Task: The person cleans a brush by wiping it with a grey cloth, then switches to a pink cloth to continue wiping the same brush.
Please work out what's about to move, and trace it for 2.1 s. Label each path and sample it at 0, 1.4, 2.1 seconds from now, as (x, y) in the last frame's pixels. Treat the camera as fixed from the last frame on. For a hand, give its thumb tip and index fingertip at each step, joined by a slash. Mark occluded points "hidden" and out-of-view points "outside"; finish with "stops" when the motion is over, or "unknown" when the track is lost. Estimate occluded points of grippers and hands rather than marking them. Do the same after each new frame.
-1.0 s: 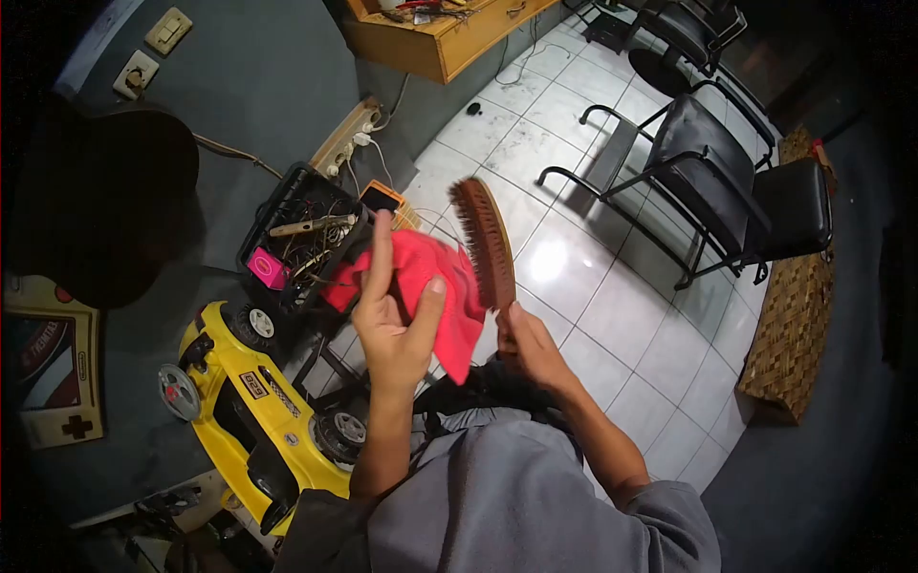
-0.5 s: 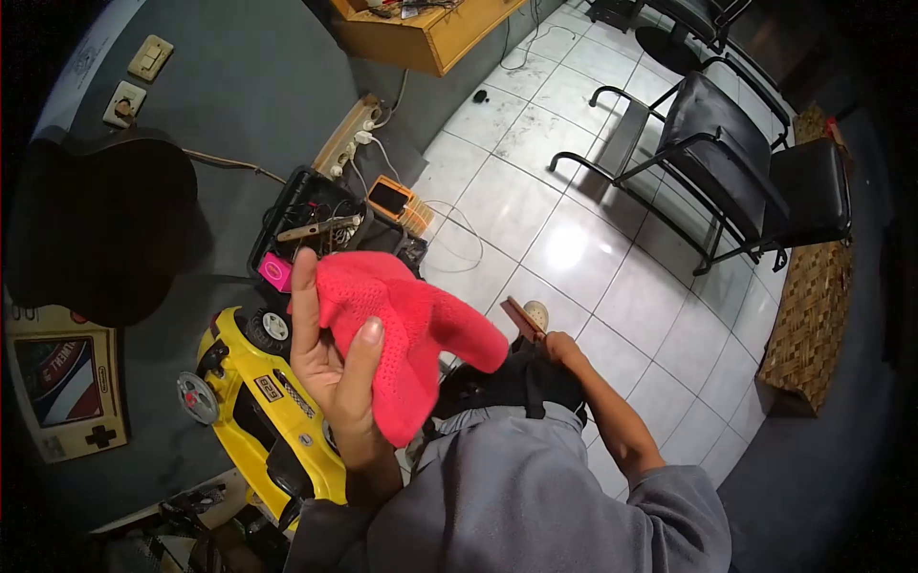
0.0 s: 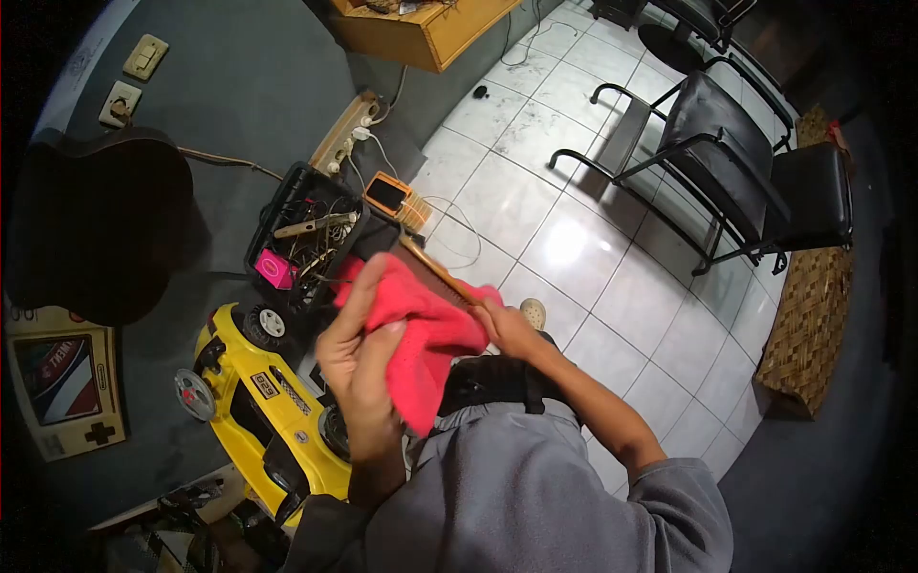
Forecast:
wooden bristle brush: (440, 275) (463, 240) (448, 251)
pink cloth: (420, 329) (398, 274) (406, 311)
left hand: (399, 325)/(371, 255) (356, 256)/(357, 247) (364, 296)/(378, 281)
right hand: (476, 315)/(479, 310) (489, 302)/(482, 317) (483, 296)/(478, 311)

